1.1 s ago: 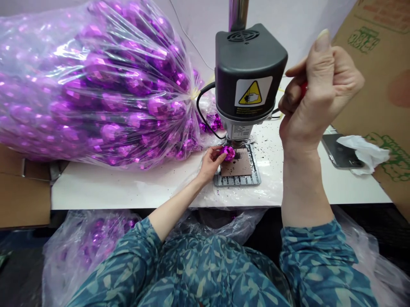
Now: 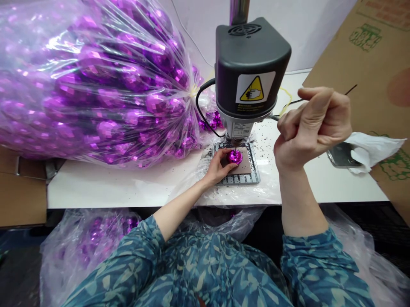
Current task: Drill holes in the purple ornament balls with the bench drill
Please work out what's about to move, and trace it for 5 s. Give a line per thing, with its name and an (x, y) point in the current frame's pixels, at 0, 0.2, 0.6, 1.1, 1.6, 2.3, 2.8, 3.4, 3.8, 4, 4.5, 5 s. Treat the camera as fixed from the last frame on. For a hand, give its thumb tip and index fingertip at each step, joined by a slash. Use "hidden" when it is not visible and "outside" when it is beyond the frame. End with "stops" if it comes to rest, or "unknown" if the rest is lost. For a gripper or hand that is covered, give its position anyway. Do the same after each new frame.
drill feed lever with red knob: (287, 122) (286, 125) (283, 131) (278, 137) (292, 103) (289, 104) (291, 101) (292, 105) (293, 105) (293, 105) (293, 106) (291, 122)
purple faceted ornament ball: (235, 157) (235, 157) (236, 157) (235, 158) (228, 178) hidden hidden hidden hidden hidden hidden hidden
purple faceted ornament ball: hidden hidden hidden hidden hidden hidden (215, 127) (220, 151) (229, 151) (230, 153) (234, 157) (235, 157)
left hand: (238, 164)/(231, 152) (239, 164)/(232, 152) (239, 164)/(232, 152) (240, 164)/(232, 152) (232, 189)/(232, 175) (207, 143)/(214, 136) (216, 131)/(218, 124) (218, 150)/(218, 142) (232, 154)/(227, 145) (235, 159)/(229, 146) (239, 165)/(234, 150) (240, 166)/(233, 150)
right hand: (328, 90)/(296, 98) (323, 104)/(295, 107) (315, 124)/(290, 125) (305, 137)/(285, 134) (336, 41)/(294, 72) (332, 42)/(296, 70) (333, 44)/(295, 71) (335, 44)/(294, 72) (341, 46)/(295, 72) (340, 48)/(293, 74) (333, 49)/(293, 74) (344, 79)/(289, 110)

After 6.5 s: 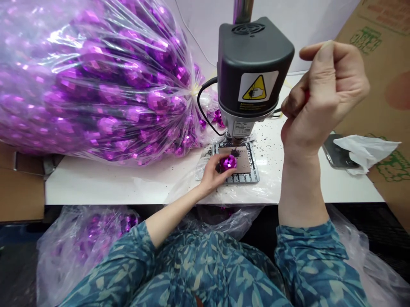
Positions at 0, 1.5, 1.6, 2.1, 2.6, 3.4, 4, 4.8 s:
drill feed lever with red knob: (294, 103) (291, 100) (291, 100) (292, 102) (292, 103) (293, 103) (288, 122) (280, 130)
purple faceted ornament ball: hidden (217, 124) (212, 129) (218, 148) (226, 148) (235, 156) stops
left hand: (235, 170)/(230, 157) (223, 123)/(220, 118) (219, 129)/(216, 123) (213, 143)/(216, 143) (226, 148)/(224, 141) (239, 165)/(235, 150) stops
right hand: (342, 24)/(303, 57) (327, 43)/(303, 59) (327, 45)/(303, 60) (326, 46)/(301, 61) (338, 48)/(302, 61) (335, 50)/(300, 63) (321, 101)/(299, 103) (310, 133)/(292, 127)

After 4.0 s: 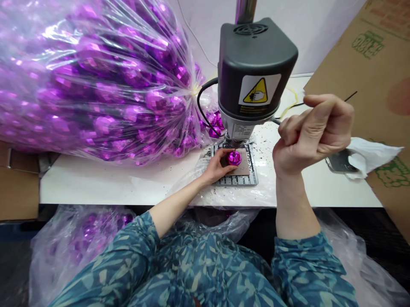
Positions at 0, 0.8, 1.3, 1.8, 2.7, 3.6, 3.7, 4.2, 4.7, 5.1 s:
drill feed lever with red knob: (289, 127) (281, 135) (294, 111) (292, 107) (295, 107) (297, 110) (296, 110) (297, 110) (292, 124) (287, 131)
purple faceted ornament ball: (234, 159) (234, 159) (232, 158) (211, 225) hidden hidden hidden hidden hidden hidden
purple faceted ornament ball: hidden hidden hidden hidden (209, 135) (225, 155) (226, 154) (233, 157) stops
left hand: (239, 167)/(233, 152) (239, 167)/(233, 151) (237, 165)/(230, 152) (205, 241)/(222, 241) (212, 138)/(212, 129) (227, 151)/(224, 148) (228, 152)/(226, 147) (237, 165)/(233, 151) stops
right hand: (324, 107)/(301, 108) (311, 139)/(293, 132) (340, 45)/(307, 67) (332, 50)/(304, 69) (333, 53)/(304, 69) (335, 58)/(303, 71) (334, 61)/(304, 71) (340, 62)/(302, 72) (331, 92)/(304, 94) (324, 117)/(298, 119)

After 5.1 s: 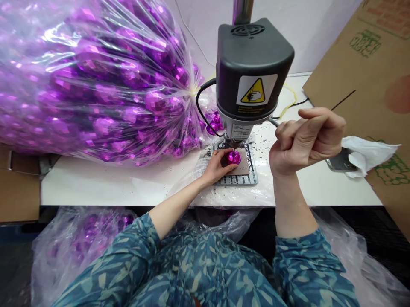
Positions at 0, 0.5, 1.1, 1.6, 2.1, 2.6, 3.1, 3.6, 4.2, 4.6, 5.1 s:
drill feed lever with red knob: (284, 130) (278, 135) (289, 111) (288, 110) (291, 109) (290, 111) (292, 113) (292, 113) (292, 121) (285, 129) (281, 133)
purple faceted ornament ball: (234, 158) (234, 158) (223, 206) hidden hidden hidden hidden hidden hidden hidden hidden
purple faceted ornament ball: hidden hidden hidden hidden (212, 130) (211, 152) (225, 150) (231, 156) (234, 158) stops
left hand: (237, 165)/(232, 150) (237, 165)/(232, 151) (227, 219)/(233, 207) (207, 139)/(212, 134) (215, 132)/(215, 124) (207, 144)/(207, 145) (229, 154)/(219, 147) (234, 163)/(229, 149) (238, 167)/(232, 152) stops
right hand: (320, 115)/(295, 118) (303, 140)/(289, 135) (329, 62)/(300, 76) (329, 64)/(304, 76) (330, 66)/(301, 79) (331, 67)/(302, 78) (328, 70)/(300, 79) (329, 68)/(300, 78) (330, 81)/(300, 93) (323, 109)/(296, 115) (316, 130)/(292, 128)

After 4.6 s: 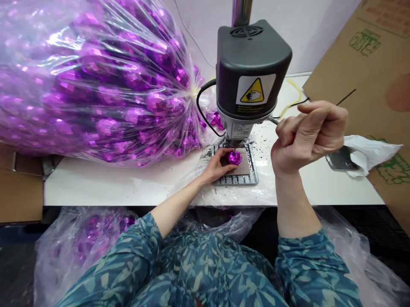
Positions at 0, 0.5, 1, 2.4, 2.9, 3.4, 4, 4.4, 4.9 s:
drill feed lever with red knob: (285, 127) (281, 131) (277, 135) (292, 102) (294, 102) (294, 106) (296, 108) (295, 109) (289, 122)
purple faceted ornament ball: hidden hidden hidden hidden (211, 132) (222, 153) (230, 157) (233, 158) (234, 158)
left hand: (239, 166)/(233, 152) (239, 166)/(233, 152) (239, 166)/(233, 152) (225, 130)/(228, 125) (215, 136)/(215, 129) (223, 153)/(219, 145) (234, 163)/(229, 150) (237, 166)/(232, 151) (238, 166)/(233, 151)
right hand: (322, 107)/(295, 114) (315, 128)/(292, 127) (303, 141)/(286, 136) (329, 46)/(297, 71) (331, 46)/(295, 72) (331, 45)/(296, 74) (333, 51)/(296, 74) (331, 55)/(295, 78) (324, 92)/(296, 100)

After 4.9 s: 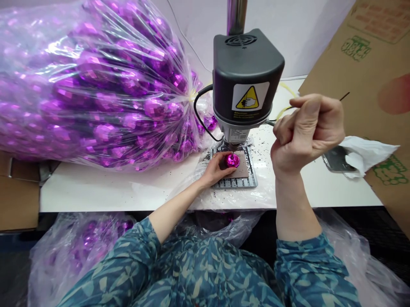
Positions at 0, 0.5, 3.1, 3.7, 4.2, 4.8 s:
drill feed lever with red knob: (284, 127) (278, 134) (285, 109) (286, 113) (287, 116) (283, 125)
purple faceted ornament ball: hidden hidden (208, 138) (216, 157) (227, 158) (232, 161)
left hand: (236, 169)/(231, 154) (236, 169)/(231, 154) (210, 144)/(216, 139) (223, 159)/(220, 150) (232, 165)/(227, 152) (236, 169)/(232, 154)
right hand: (316, 98)/(289, 105) (309, 127)/(288, 126) (321, 62)/(292, 83) (330, 65)/(290, 85) (321, 69)/(291, 86) (320, 91)/(292, 98)

